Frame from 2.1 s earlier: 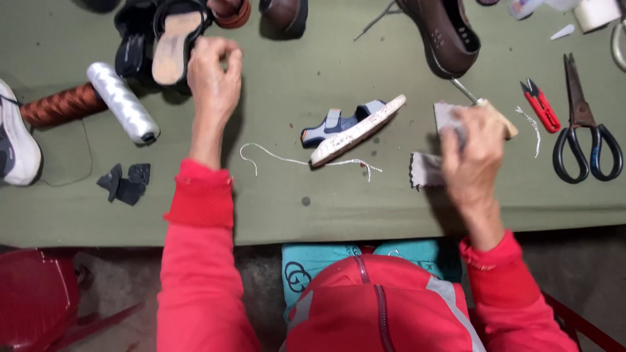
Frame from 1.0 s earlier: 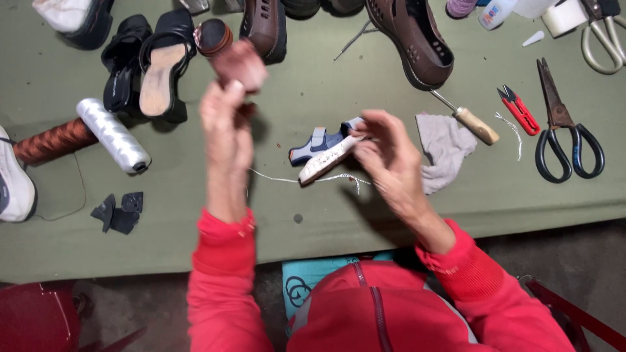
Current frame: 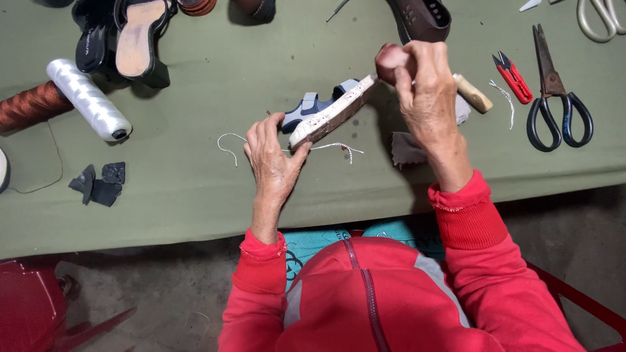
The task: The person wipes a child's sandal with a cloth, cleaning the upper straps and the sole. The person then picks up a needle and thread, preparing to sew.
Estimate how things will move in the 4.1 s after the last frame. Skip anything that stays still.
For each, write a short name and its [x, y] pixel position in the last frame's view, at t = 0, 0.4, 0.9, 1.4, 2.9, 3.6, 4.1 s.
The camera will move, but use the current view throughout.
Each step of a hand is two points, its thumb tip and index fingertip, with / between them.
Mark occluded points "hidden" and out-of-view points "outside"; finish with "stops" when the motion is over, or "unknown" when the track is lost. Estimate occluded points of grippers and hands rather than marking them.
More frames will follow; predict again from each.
child's blue, grey and orange sandal: [327, 112] [328, 111] [342, 110] [337, 99] [353, 117] [353, 137] [353, 143]
brown-stained polishing sponge: [393, 64] [373, 74] [393, 84] [364, 115] [396, 118] [371, 101] [357, 114]
left hand: [309, 143]/[285, 118] [308, 140]/[295, 127] [321, 135]/[317, 127] [332, 132]/[335, 119] [317, 127]/[320, 113] [328, 133]/[332, 118] [336, 134]/[336, 117]
right hand: [409, 69]/[406, 52] [382, 76]/[376, 74] [411, 75]/[407, 67] [369, 120]/[367, 98] [401, 122]/[401, 111] [382, 104]/[371, 84] [357, 109]/[352, 105]

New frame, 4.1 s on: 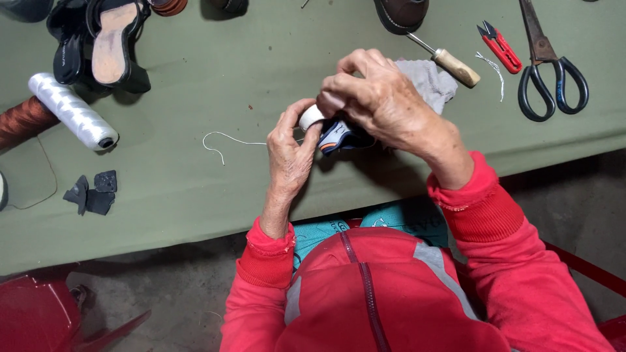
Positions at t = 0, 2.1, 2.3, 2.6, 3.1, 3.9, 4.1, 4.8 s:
child's blue, grey and orange sandal: [335, 131] [299, 99] [311, 84] [305, 95] [315, 94] [304, 75] [285, 62] [291, 68]
brown-stained polishing sponge: [331, 101] outside outside [322, 35] [357, 41] [379, 30] [355, 58] [326, 65]
left hand: [317, 123]/[315, 106] [288, 107]/[278, 85] [283, 106]/[279, 89] [277, 112]/[280, 92] [288, 114]/[292, 99] [278, 102]/[282, 88] [264, 96]/[267, 77] [273, 97]/[276, 78]
right hand: [331, 95]/[327, 91] outside outside [336, 36]/[321, 42] [360, 40]/[351, 47] [383, 35]/[382, 16] [358, 56]/[366, 47] [325, 59]/[326, 56]

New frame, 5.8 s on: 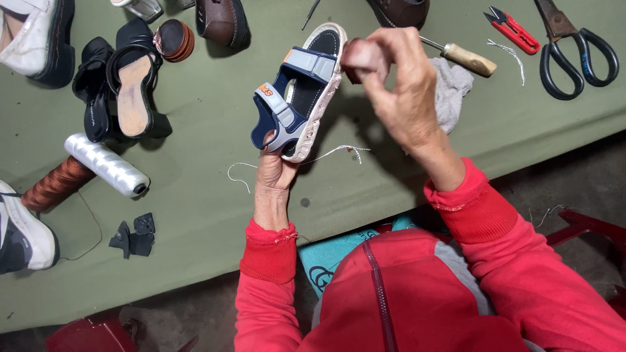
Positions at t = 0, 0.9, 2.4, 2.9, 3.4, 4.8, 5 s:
child's blue, grey and orange sandal: [301, 93] [309, 65] [280, 66] [305, 71] [295, 67] [319, 68] [321, 71]
brown-stained polishing sponge: [363, 60] [383, 64] [367, 110] [363, 106] [343, 109] [359, 92] [371, 88]
left hand: [276, 132]/[287, 114] [288, 117]/[313, 89] [295, 104]/[300, 98] [315, 98]/[315, 94] [313, 102]/[309, 99] [324, 118]/[320, 88] [323, 118]/[322, 92]
right hand: [375, 70]/[372, 44] [393, 71]/[387, 46] [365, 112]/[367, 91] [360, 110]/[361, 86] [350, 115]/[343, 99] [366, 88]/[364, 85] [382, 89]/[375, 75]

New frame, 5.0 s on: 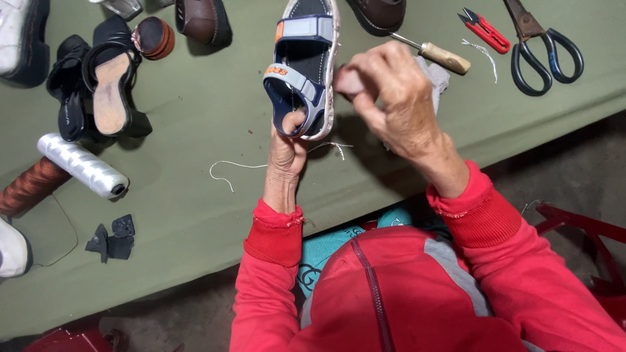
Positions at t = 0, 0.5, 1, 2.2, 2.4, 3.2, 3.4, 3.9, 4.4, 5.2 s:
child's blue, grey and orange sandal: [303, 66] [320, 72] [331, 81] [358, 110] [357, 114] [362, 117] [357, 122] [367, 116] [351, 128] [311, 153]
brown-stained polishing sponge: [350, 81] [383, 58] [417, 46] [401, 59] [391, 57] [398, 59] [378, 75] [421, 47] [425, 49] [372, 93]
left hand: [306, 114]/[305, 88] [307, 118]/[308, 88] [310, 125]/[315, 99] [338, 119]/[338, 109] [339, 118]/[337, 108] [332, 121]/[343, 107] [325, 126]/[342, 106] [343, 118]/[346, 107] [310, 139]/[330, 115] [276, 159]/[295, 141]
right hand: [361, 82]/[354, 68] [400, 70]/[390, 42] [429, 49]/[429, 29] [412, 41]/[397, 45] [397, 45]/[384, 48] [405, 45]/[394, 45] [390, 68]/[375, 70] [433, 44]/[415, 46] [431, 52]/[425, 26] [371, 88]/[358, 67]

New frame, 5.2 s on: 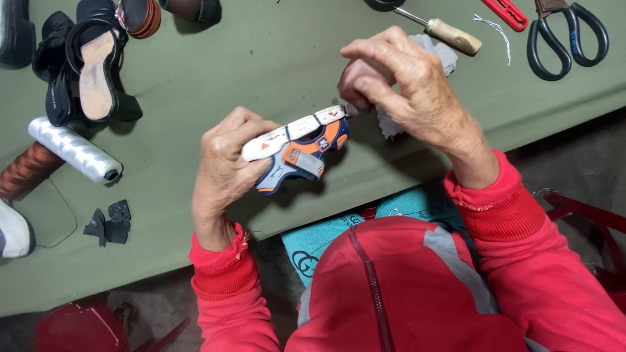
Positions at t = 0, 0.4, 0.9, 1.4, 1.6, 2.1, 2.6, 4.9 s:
child's blue, grey and orange sandal: [298, 147] [310, 145] [324, 120] [333, 112] [331, 111] [330, 118] [325, 115] hidden
brown-stained polishing sponge: [362, 83] [322, 119] [359, 73] [359, 66] [374, 57] [366, 71] [359, 70] hidden
left hand: [262, 153]/[282, 134] [291, 132]/[297, 122] [298, 124]/[301, 105] [307, 111]/[315, 96] [306, 108]/[311, 97] [310, 111]/[312, 100] [308, 108]/[310, 97] [310, 103]/[307, 111]
right hand: [361, 77]/[347, 53] [324, 115]/[313, 105] [366, 81]/[354, 48] [380, 76]/[357, 46] [385, 50]/[371, 46] [381, 64]/[360, 54] [373, 62]/[353, 52] unknown

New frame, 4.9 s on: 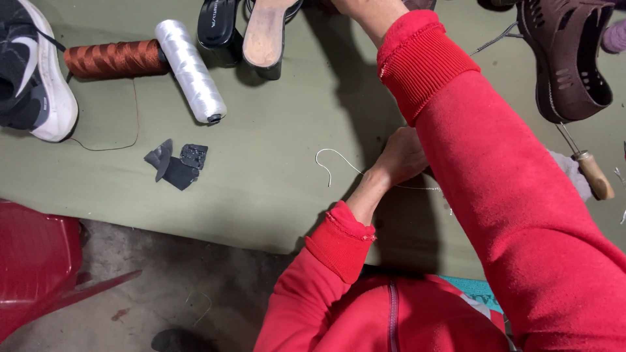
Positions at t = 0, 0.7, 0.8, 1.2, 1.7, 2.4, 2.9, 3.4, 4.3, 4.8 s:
child's blue, grey and orange sandal: hidden [466, 168] [469, 165] [469, 181] [469, 185] [461, 183] [476, 184] [475, 176] [518, 177] [496, 191]
brown-stained polishing sponge: hidden hidden hidden [551, 139] [526, 159] [549, 189] [611, 201] [574, 202] outside outside
left hand: [427, 151]/[418, 156] [440, 140]/[446, 126] [440, 136]/[450, 122] [456, 150]/[462, 131] [455, 154]/[463, 139] [441, 149]/[456, 135] [457, 153]/[458, 126] [451, 148]/[451, 116] [483, 219]/[481, 162] [458, 225]/[461, 187]

